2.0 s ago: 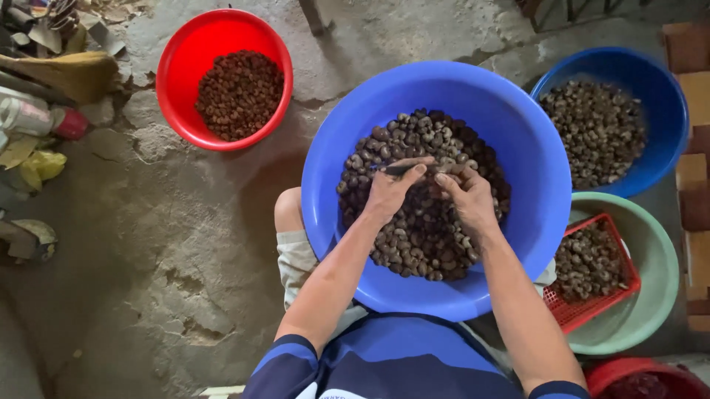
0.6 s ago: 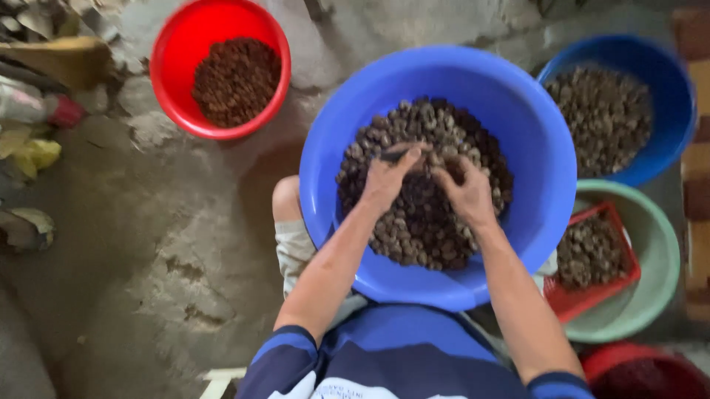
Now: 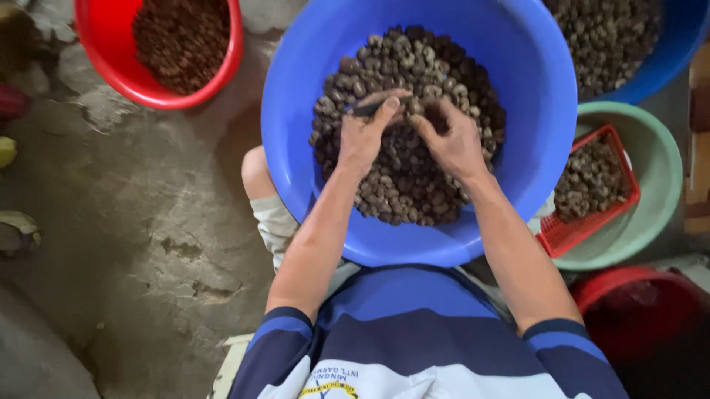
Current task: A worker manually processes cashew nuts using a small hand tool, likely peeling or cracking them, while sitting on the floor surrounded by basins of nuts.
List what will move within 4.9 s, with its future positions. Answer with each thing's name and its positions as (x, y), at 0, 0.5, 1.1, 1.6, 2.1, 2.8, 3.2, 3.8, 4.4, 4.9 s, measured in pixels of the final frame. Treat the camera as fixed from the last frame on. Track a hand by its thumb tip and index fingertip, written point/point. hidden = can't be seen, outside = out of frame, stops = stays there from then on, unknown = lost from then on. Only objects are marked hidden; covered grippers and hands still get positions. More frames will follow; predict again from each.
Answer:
small dark knife: (368, 110) (370, 118) (375, 120) (372, 117) (382, 111) (377, 108) (376, 101) (382, 98) (375, 109) (376, 114)
cashew nut: (414, 107) (416, 112) (417, 112) (420, 109) (426, 107) (433, 109) hidden hidden hidden hidden
right hand: (414, 121)/(421, 112) (422, 117)/(421, 116) (421, 120)/(423, 112) (423, 117)/(426, 103) (422, 113)/(434, 98) (430, 119)/(440, 100) (589, 153)/(621, 136) (581, 162)/(591, 150) (433, 159)/(438, 139) (423, 122)/(428, 107)

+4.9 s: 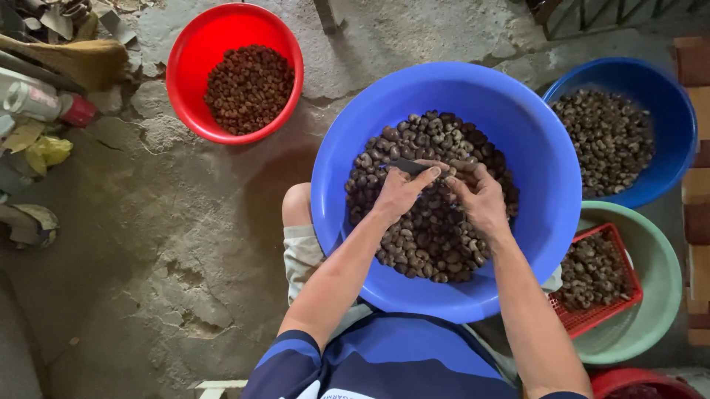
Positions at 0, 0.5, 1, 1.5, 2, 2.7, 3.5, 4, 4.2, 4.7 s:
small dark knife: (409, 167) (410, 168) (414, 168) (416, 163) (416, 166) (416, 170) (419, 174) (421, 169) (432, 170) (431, 162)
cashew nut: (449, 173) (450, 175) (454, 173) (461, 170) (454, 171) (453, 174) (453, 177) (455, 169) (470, 173) (647, 256)
left hand: (437, 168)/(442, 166) (438, 166)/(443, 165) (442, 168)/(446, 164) (444, 166)/(451, 161) (447, 165)/(451, 161) (444, 170)/(448, 166) (449, 172)/(452, 167) (455, 172)/(450, 165) (457, 176)/(463, 170) (456, 166)/(457, 161)
right hand: (451, 181)/(456, 169) (458, 180)/(456, 173) (455, 179)/(460, 174) (461, 179)/(468, 169) (457, 176)/(465, 172) (453, 179)/(463, 166) (455, 180)/(460, 166) (455, 176)/(458, 168) (469, 179)/(466, 169) (642, 263)/(658, 251)

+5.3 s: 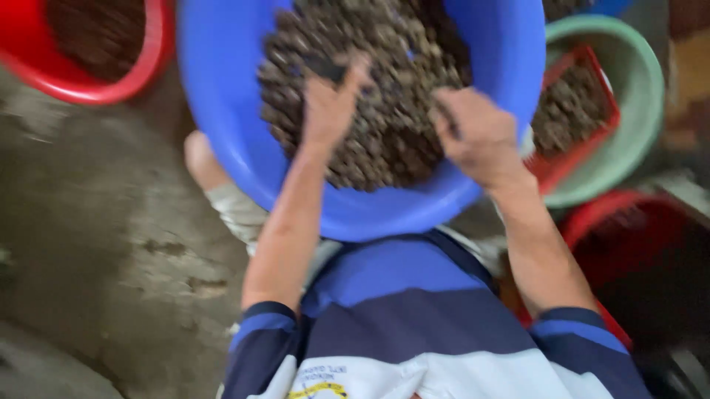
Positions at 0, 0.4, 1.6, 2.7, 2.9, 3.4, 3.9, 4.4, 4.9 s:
small dark knife: (326, 69) (324, 77) (314, 88) (309, 80) (316, 78) (317, 80) (316, 83) (315, 83) (326, 83)
cashew nut: hidden hidden (367, 66) (372, 58) (376, 60) (375, 61) (372, 69) (368, 73) (368, 81)
left hand: (360, 72)/(360, 64) (356, 65)/(356, 62) (342, 72)/(349, 60) (346, 63)/(352, 55) (346, 64)/(357, 53) (349, 66)/(362, 56) (350, 67)/(359, 58) (349, 69)/(359, 61) (354, 73)/(362, 67)
right hand: (446, 114)/(444, 92) (403, 119)/(405, 98) (372, 71)/(367, 62) (381, 70)/(376, 55) (386, 69)/(380, 51) (384, 67)/(381, 50) (380, 69)/(378, 58) (370, 79)/(375, 60) (373, 85)/(377, 65)

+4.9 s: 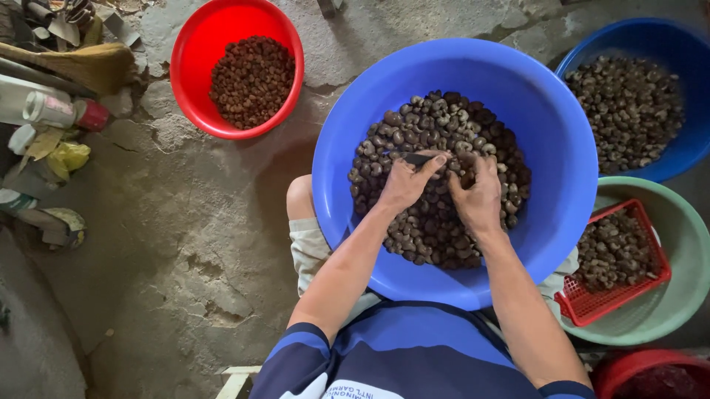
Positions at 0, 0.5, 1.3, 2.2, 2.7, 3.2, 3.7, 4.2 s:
right hand: (455, 170)/(462, 157) (453, 173)/(462, 163) (493, 171)/(513, 155) (520, 188)/(533, 173) (478, 207)/(483, 193) (452, 169)/(459, 160) stops

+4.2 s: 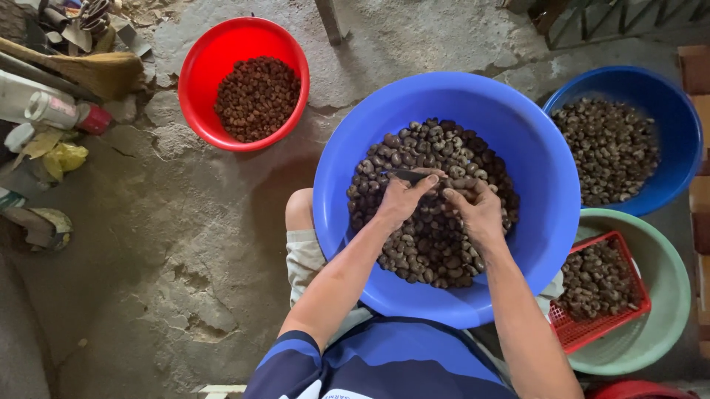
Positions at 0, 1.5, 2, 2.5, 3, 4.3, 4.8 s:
small dark knife: (409, 176) (428, 165) (433, 167) (430, 163) (425, 166) (427, 168) (416, 171)
cashew nut: hidden hidden hidden (476, 179) (460, 174) stops
left hand: (437, 175)/(442, 172) (451, 171)/(453, 166) (454, 174)/(456, 166) (454, 167)/(460, 160) (451, 169)/(456, 162) (453, 173)/(458, 168) (463, 158)/(452, 172)
right hand: (449, 192)/(455, 187) (672, 282)/(679, 280) (512, 221)/(515, 216) (483, 185)/(484, 178) (459, 179)/(466, 163) (459, 188)/(471, 169) (454, 186)/(466, 174)

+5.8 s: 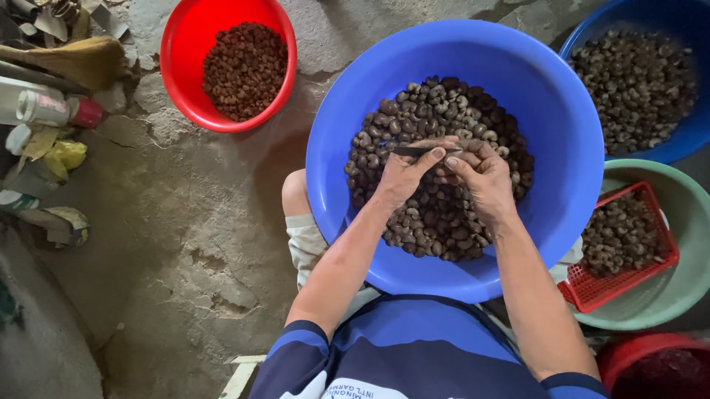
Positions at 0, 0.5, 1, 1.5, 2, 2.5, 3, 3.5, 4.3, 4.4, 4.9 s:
small dark knife: (410, 151) (403, 154) (403, 153) (408, 152) (419, 142) (424, 143) (420, 141) (417, 145) (407, 141) (409, 143) (406, 138)
left hand: (442, 151)/(453, 143) (439, 151)/(449, 144) (441, 154)/(442, 143) (434, 153)/(440, 146) (449, 146)/(452, 144) (452, 146)/(454, 139) (443, 144)/(444, 144) (443, 144)/(447, 139) (439, 139)/(446, 135) (441, 140)/(448, 136) (437, 135)/(443, 133)
right hand: (450, 159)/(456, 146) (451, 156)/(459, 145) (450, 155)/(462, 141) (493, 161)/(504, 148) (687, 250)/(706, 245) (612, 204)/(625, 188) (479, 197)/(479, 178) (452, 148)/(455, 145) (456, 146)/(461, 146) (457, 147)/(462, 146) (458, 148)/(473, 136)

